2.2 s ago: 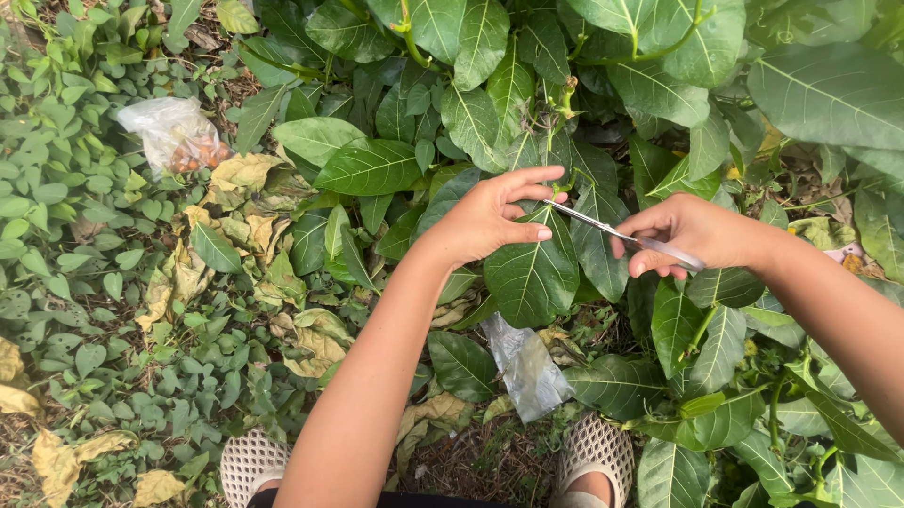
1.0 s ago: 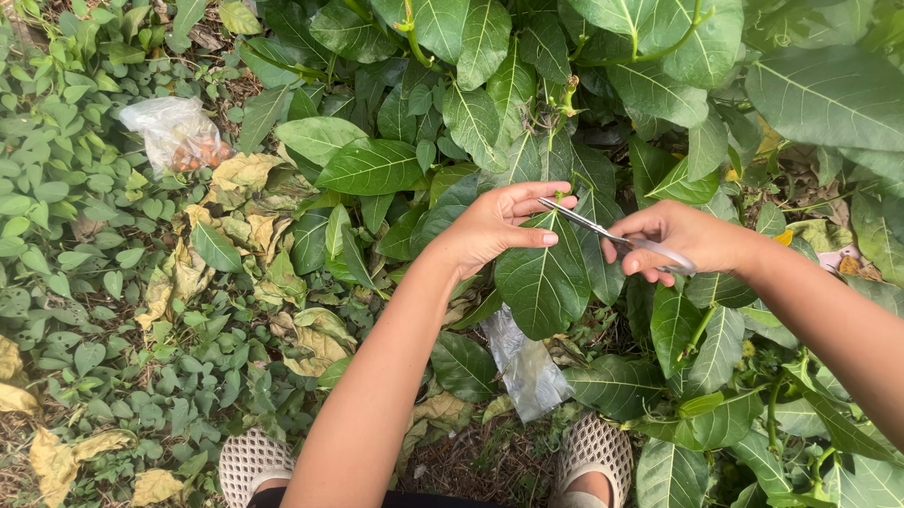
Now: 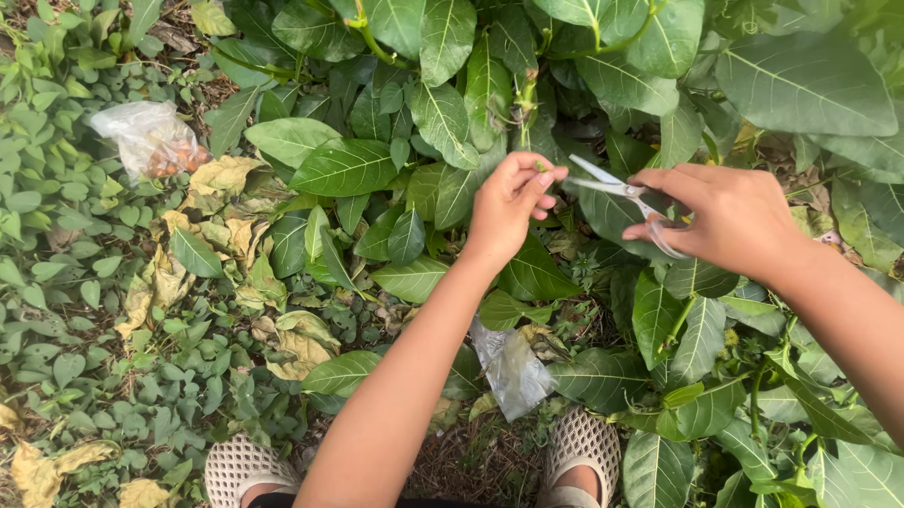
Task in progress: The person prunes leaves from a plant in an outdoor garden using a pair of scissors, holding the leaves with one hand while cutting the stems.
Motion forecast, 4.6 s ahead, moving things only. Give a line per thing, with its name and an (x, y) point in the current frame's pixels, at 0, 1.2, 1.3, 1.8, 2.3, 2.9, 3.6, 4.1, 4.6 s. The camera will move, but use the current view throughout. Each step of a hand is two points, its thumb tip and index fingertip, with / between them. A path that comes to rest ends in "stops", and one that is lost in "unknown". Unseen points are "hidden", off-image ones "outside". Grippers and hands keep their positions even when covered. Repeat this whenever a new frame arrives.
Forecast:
metal scissors: (633, 195) (623, 213) (621, 214) (630, 214) (623, 217) (622, 206) (603, 220) (606, 218) (588, 240)
dark green oval leaf: (610, 212) (593, 234) (589, 236) (594, 237) (567, 261) (566, 264) (573, 256) (582, 244) (570, 238)
left hand: (548, 177)/(547, 172) (552, 201)/(541, 165) (555, 197)/(548, 171) (565, 185)/(558, 169) (553, 194)/(545, 186) (551, 198)/(543, 188) (550, 198)/(523, 172) (550, 188)/(525, 170) (535, 191)/(531, 168)
right hand: (635, 238)/(640, 186) (625, 243)/(609, 224) (627, 241)/(612, 232) (637, 238)/(626, 242) (615, 262)/(624, 216) (620, 256)/(626, 221) (597, 264)/(606, 229) (597, 262)/(601, 240) (579, 264)/(581, 271)

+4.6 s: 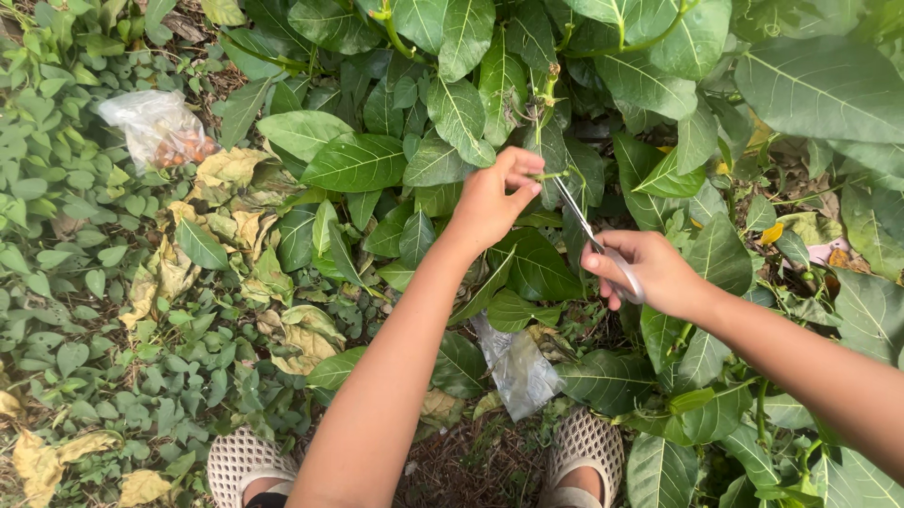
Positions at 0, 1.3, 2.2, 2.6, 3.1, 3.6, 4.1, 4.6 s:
metal scissors: (593, 240) (631, 235) (630, 237) (625, 230) (648, 196) (636, 194) (595, 196) (609, 200)
dark green oval leaf: (576, 237) (604, 255) (604, 255) (602, 254) (537, 255) (497, 352) stops
narrow gray-green leaf: hidden hidden hidden hidden (612, 227) (587, 235) (558, 252) (540, 253)
left hand: (541, 189)/(538, 166) (579, 214)/(560, 217) (576, 213)/(540, 226) (580, 216)/(553, 229) (568, 219)/(558, 211) (569, 212)/(550, 202) (552, 226)/(554, 175) (534, 223)/(522, 173)
right hand: (585, 264)/(585, 271) (638, 256)/(624, 261) (639, 253)/(627, 263) (629, 246)/(619, 257) (632, 238)/(636, 223) (593, 231)/(605, 209) (588, 220)/(585, 214) (609, 231)/(608, 219)

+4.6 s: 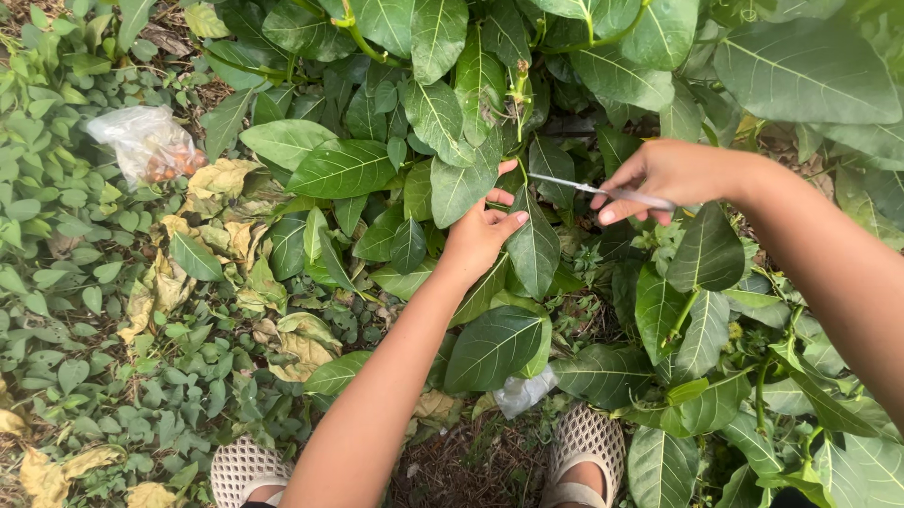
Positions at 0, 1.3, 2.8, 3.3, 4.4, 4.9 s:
metal scissors: (599, 192) (599, 188) (609, 195) (587, 193) (607, 176) (608, 175)
narrow gray-green leaf: (534, 248) (531, 247) (507, 311) stops
left hand: (526, 218)/(511, 168) (525, 219)/(509, 206) (529, 200)/(520, 205) (523, 208)/(513, 211) (531, 238)/(519, 237) (517, 232)/(499, 212)
right hand: (600, 222)/(600, 210) (607, 225)/(615, 217) (608, 209)/(599, 218) (588, 209)/(580, 212) (604, 190)/(603, 195) (601, 188)/(603, 193)

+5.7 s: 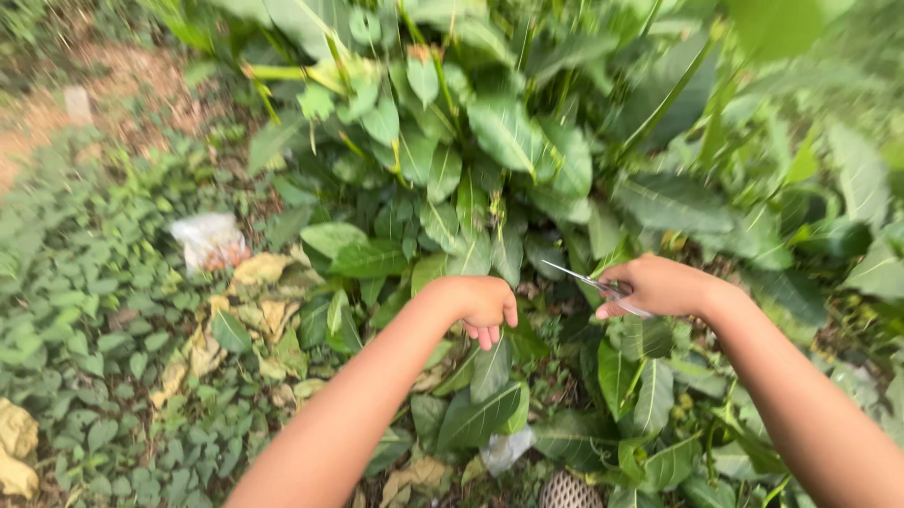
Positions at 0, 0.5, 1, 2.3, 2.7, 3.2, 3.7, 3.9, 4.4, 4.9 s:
metal scissors: (599, 286) (646, 87) (606, 62) (478, 238) (477, 221) (533, 223) (528, 214) (525, 220) (467, 242) (476, 229)
rounded green leaf: (504, 134) (504, 134) (504, 134) (477, 126) (455, 150) (447, 152) (442, 156) (441, 158) (448, 154) (450, 162)
left hand: (489, 314)/(509, 319) (427, 122)/(434, 109) (438, 122)/(466, 115) (444, 130)/(446, 134) (423, 163)/(426, 172) (411, 166)/(414, 177) (407, 169)/(410, 179) (408, 172)/(410, 182) (412, 177)/(402, 170) (418, 180)/(397, 164)
right hand: (598, 316)/(603, 292) (610, 124)/(613, 114) (579, 103)/(595, 79) (478, 245)/(456, 260) (469, 236)/(462, 241) (524, 233)/(511, 241) (515, 229)/(507, 231) (512, 241)/(504, 240) (461, 261)/(450, 261) (469, 249)/(464, 253)

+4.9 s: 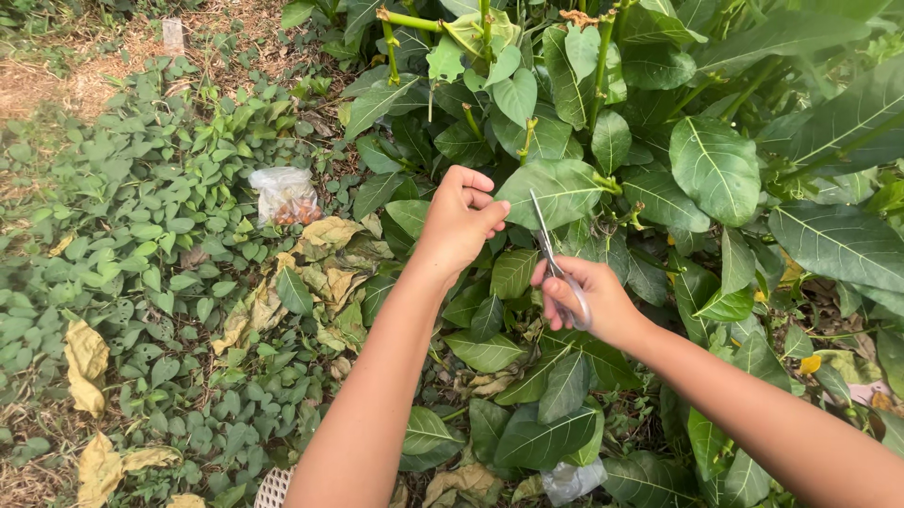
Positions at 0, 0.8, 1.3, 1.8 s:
metal scissors: (552, 264) (591, 274) stops
rounded green leaf: (549, 193) (572, 220) (566, 230) (579, 211)
left hand: (508, 205)/(488, 185) (547, 252)/(567, 189) (542, 263)/(591, 220) (546, 260)/(582, 200)
right hand: (543, 282)/(534, 284) (605, 297)/(577, 303) (611, 313)/(585, 307) (595, 313)/(589, 303)

